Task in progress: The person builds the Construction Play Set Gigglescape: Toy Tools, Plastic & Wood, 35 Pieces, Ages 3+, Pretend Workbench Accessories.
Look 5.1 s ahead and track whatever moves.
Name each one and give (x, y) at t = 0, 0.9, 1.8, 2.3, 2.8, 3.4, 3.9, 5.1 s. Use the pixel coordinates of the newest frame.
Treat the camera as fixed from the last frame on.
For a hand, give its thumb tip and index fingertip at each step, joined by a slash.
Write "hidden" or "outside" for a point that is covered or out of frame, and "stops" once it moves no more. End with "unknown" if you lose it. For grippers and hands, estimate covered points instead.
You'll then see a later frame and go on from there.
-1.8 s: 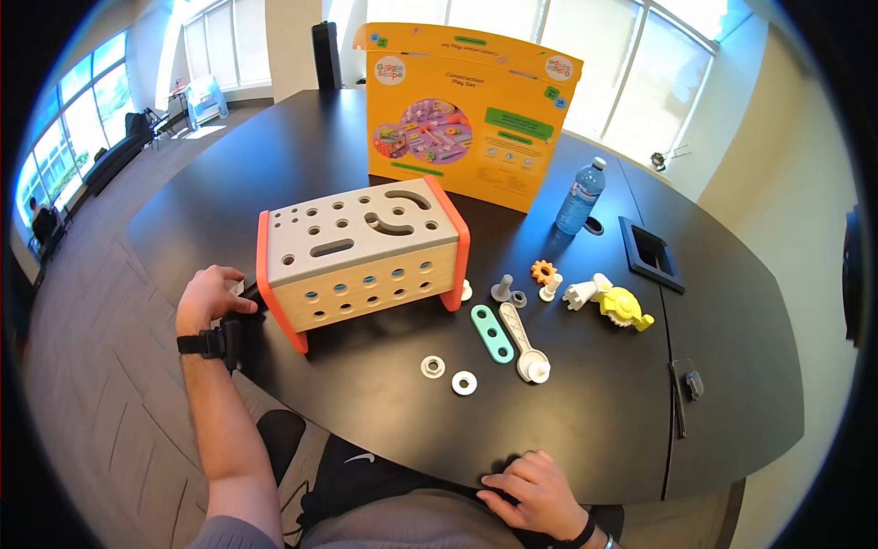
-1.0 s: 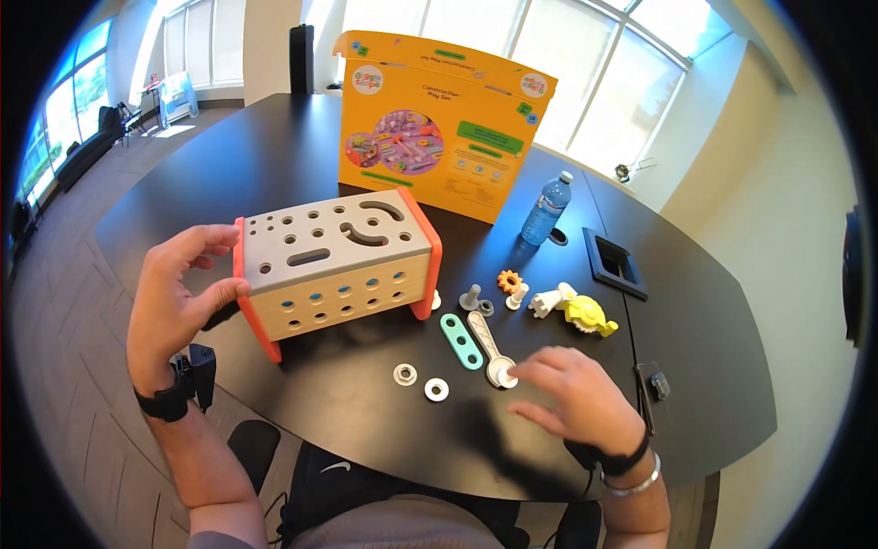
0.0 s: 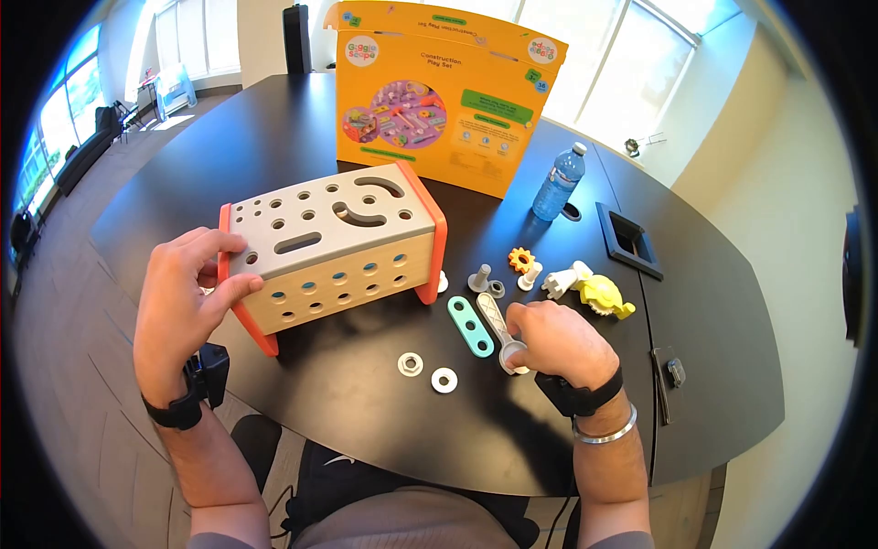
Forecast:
wooden toy workbench with red ends: (333, 253) (336, 271) stops
white toy bolt: (516, 357) (462, 233) (409, 208) (411, 202) (412, 203) (417, 209) (396, 211) (417, 205)
left hand: (250, 276)/(236, 241) (268, 317)/(237, 302) (290, 314)/(274, 264) stops
right hand: (513, 354)/(516, 327) (447, 248)/(463, 218) (413, 209)/(411, 191) (407, 201)/(423, 195) (406, 200)/(425, 195) (402, 237)/(419, 190) (400, 214)/(403, 182) (403, 235)/(415, 186)

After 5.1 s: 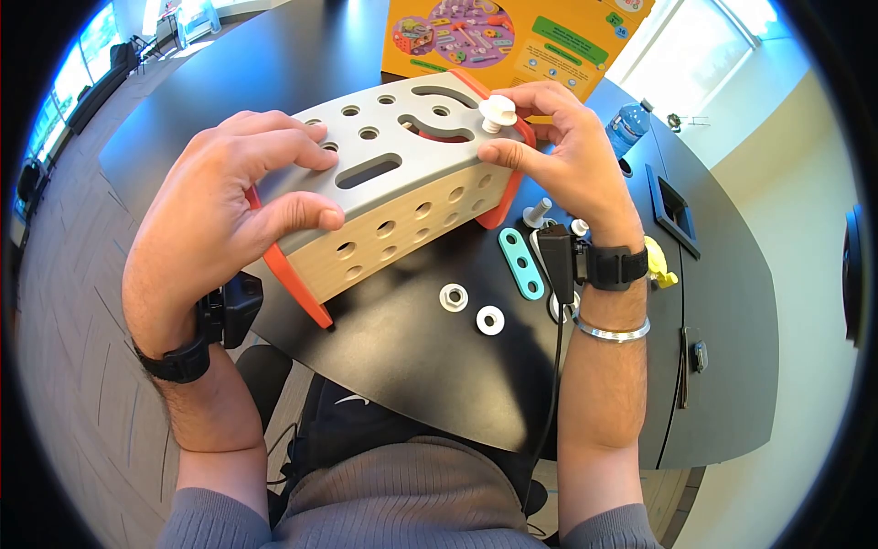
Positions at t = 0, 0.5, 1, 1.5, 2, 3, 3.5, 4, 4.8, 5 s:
left hand: (335, 222)/(311, 154) (342, 224)/(313, 152) (343, 226)/(311, 152) (342, 226)/(312, 154) (343, 225)/(313, 153) (340, 222)/(285, 119) stops
right hand: (477, 145)/(495, 94) (479, 149)/(526, 125) (473, 146)/(505, 107) (473, 149)/(508, 108) (477, 148)/(506, 107) (471, 148)/(504, 108) (478, 152)/(499, 103) (475, 150)/(499, 97) (475, 149)/(499, 106) (476, 151)/(499, 108)

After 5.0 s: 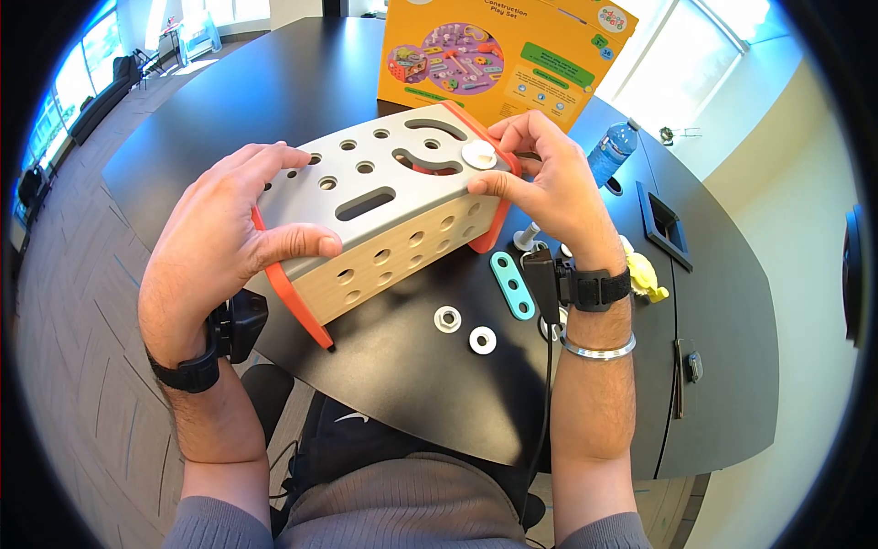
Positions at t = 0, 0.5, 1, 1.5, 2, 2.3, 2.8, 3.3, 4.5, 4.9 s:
wooden toy workbench with red ends: (377, 211) (377, 210) (377, 210) (378, 210) (377, 210) (378, 209) (373, 202) (405, 173) stops
orange toy gear: hidden hidden hidden hidden hidden hidden (562, 224) (562, 224) (592, 189) (492, 323)
white toy split pin: (568, 247) (568, 247) (568, 247) (568, 247) (568, 247) (568, 247) (568, 247) (568, 247) (597, 229) (579, 240)
left hand: (342, 252)/(292, 155) (342, 253)/(292, 155) (342, 252)/(292, 155) (342, 250)/(291, 155) (342, 250)/(292, 153) (344, 248)/(292, 154) (334, 224)/(295, 141) (357, 237)/(324, 153) (448, 339)/(445, 271) (465, 318)/(485, 285)
right hand: (466, 181)/(487, 138) (464, 180)/(485, 133) (466, 182)/(484, 135) (469, 169)/(477, 141) (478, 148)/(480, 138) (477, 146)/(482, 139) (522, 172)/(528, 143) (567, 235)/(568, 207) (590, 235)/(588, 225) (505, 369)/(516, 363)

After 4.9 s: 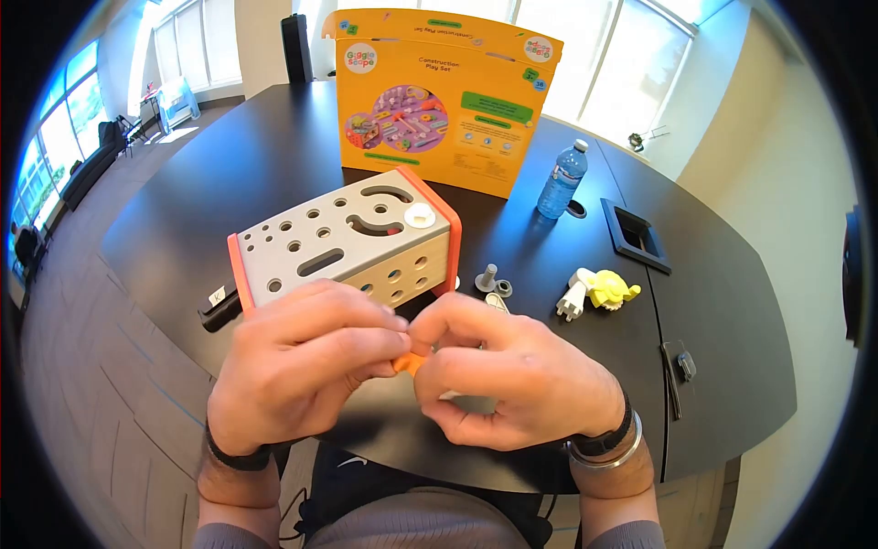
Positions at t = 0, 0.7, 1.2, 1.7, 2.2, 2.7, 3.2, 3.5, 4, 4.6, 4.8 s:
orange toy gear: (407, 362) (352, 274) (387, 291) (374, 307) (416, 364) (390, 353) (347, 334) (343, 320) (335, 302) stops
white toy split pin: (521, 274) (450, 318) (464, 319) (465, 310) (431, 367) (378, 331) (354, 341) (346, 325) (347, 318) (341, 313) (337, 309)
left hand: (394, 360)/(400, 334) (323, 278)/(309, 218) (367, 309)/(359, 253) (337, 296)/(348, 300) (399, 369)/(420, 379) (309, 279)/(298, 260) (355, 313)/(302, 274) (362, 375)/(299, 274) (361, 330)/(300, 275) (354, 321)/(304, 273) (354, 316)/(303, 273)
right hand: (438, 399)/(437, 392) (469, 334)/(436, 297) (455, 337)/(498, 314) (474, 327)/(520, 297) (407, 398)/(440, 351) (391, 377)/(399, 330) (342, 358)/(357, 319) (348, 336)/(375, 282) (355, 340)/(387, 261) (357, 341)/(339, 235) (352, 339)/(339, 234)

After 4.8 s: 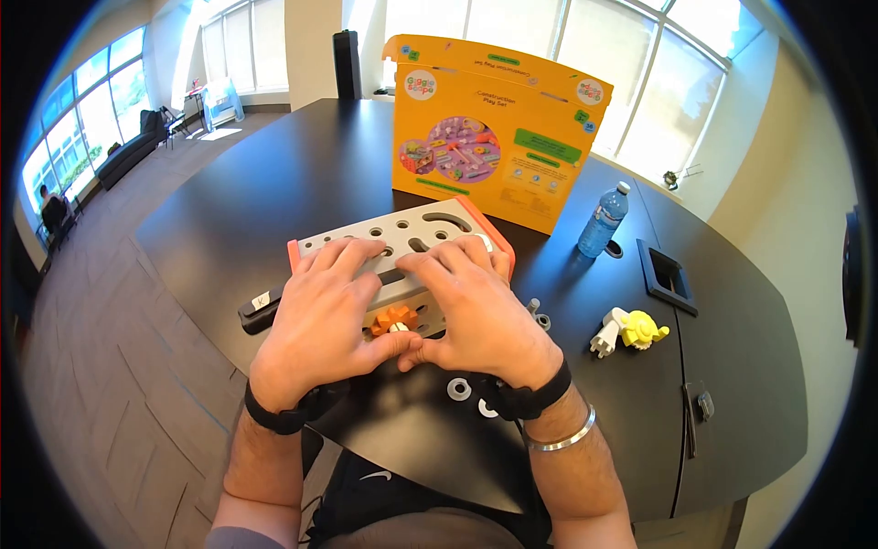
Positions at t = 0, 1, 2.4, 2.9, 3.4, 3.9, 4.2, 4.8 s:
gray toy bolt: (534, 306) (534, 306) (534, 306) (534, 306) (527, 313) (515, 313) (506, 313) (480, 314)
gray toy nut: (543, 321) (543, 321) (543, 321) (543, 321) (536, 304) (529, 288) (526, 280) (526, 282)
left hand: (410, 337)/(362, 291) (389, 303)/(363, 290) (389, 305)/(360, 290) (402, 344)/(354, 286) (406, 335)/(376, 291) (420, 359)/(386, 326) (417, 355)/(382, 328) (428, 337)/(411, 297)
right hand: (404, 359)/(404, 258) (390, 348)/(403, 254) (420, 320)/(430, 268) (558, 273)/(570, 257) (525, 326)/(522, 303) (533, 316)/(522, 307) (534, 312)/(524, 302) (470, 336)/(491, 300)

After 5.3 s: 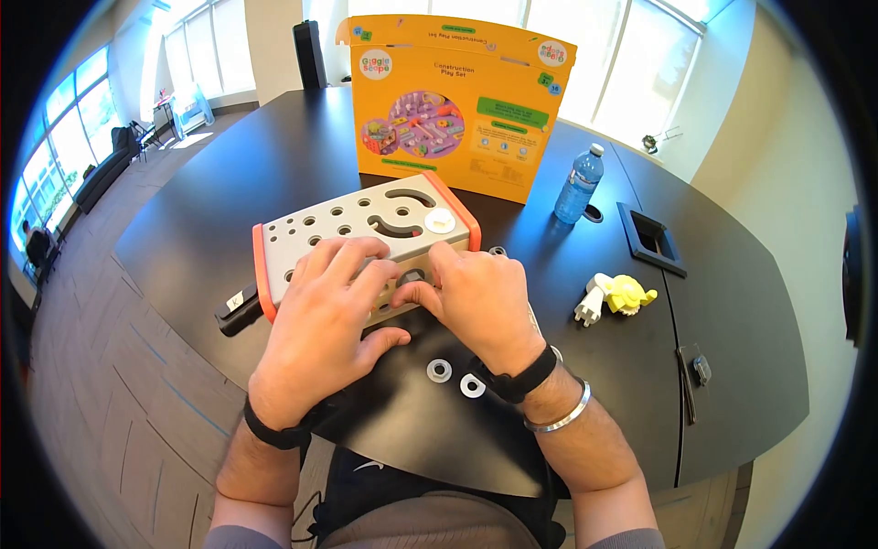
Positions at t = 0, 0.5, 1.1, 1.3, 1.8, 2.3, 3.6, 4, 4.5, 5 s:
wooden toy workbench with red ends: (368, 253) (365, 261) (360, 230) (360, 230) (307, 230) (320, 240) (341, 260) (344, 260) (336, 260) (335, 267)
gray toy bolt: (410, 281) (406, 281) (372, 259) (331, 259) (264, 257) (277, 274) hidden hidden hidden hidden
gray toy nut: (498, 253) (498, 253) (498, 253) (498, 253) (498, 253) (498, 253) (431, 244) (356, 278) hidden hidden
left hand: (400, 330)/(391, 274) (402, 283)/(380, 232) (371, 267)/(338, 208) (336, 262)/(302, 204) (266, 256)/(258, 203) (271, 279)/(268, 213) (260, 262)/(272, 235) (258, 247)/(268, 220) (257, 243)/(269, 222) (267, 245)/(274, 244)
right hand: (393, 289)/(440, 266) (463, 310)/(491, 285) (466, 268)/(471, 259) (457, 255)/(466, 245) (417, 265)/(418, 231) (517, 227)/(515, 213) (443, 249)/(431, 232) (369, 271)/(354, 253) (336, 237)/(327, 227) (323, 244)/(318, 227)

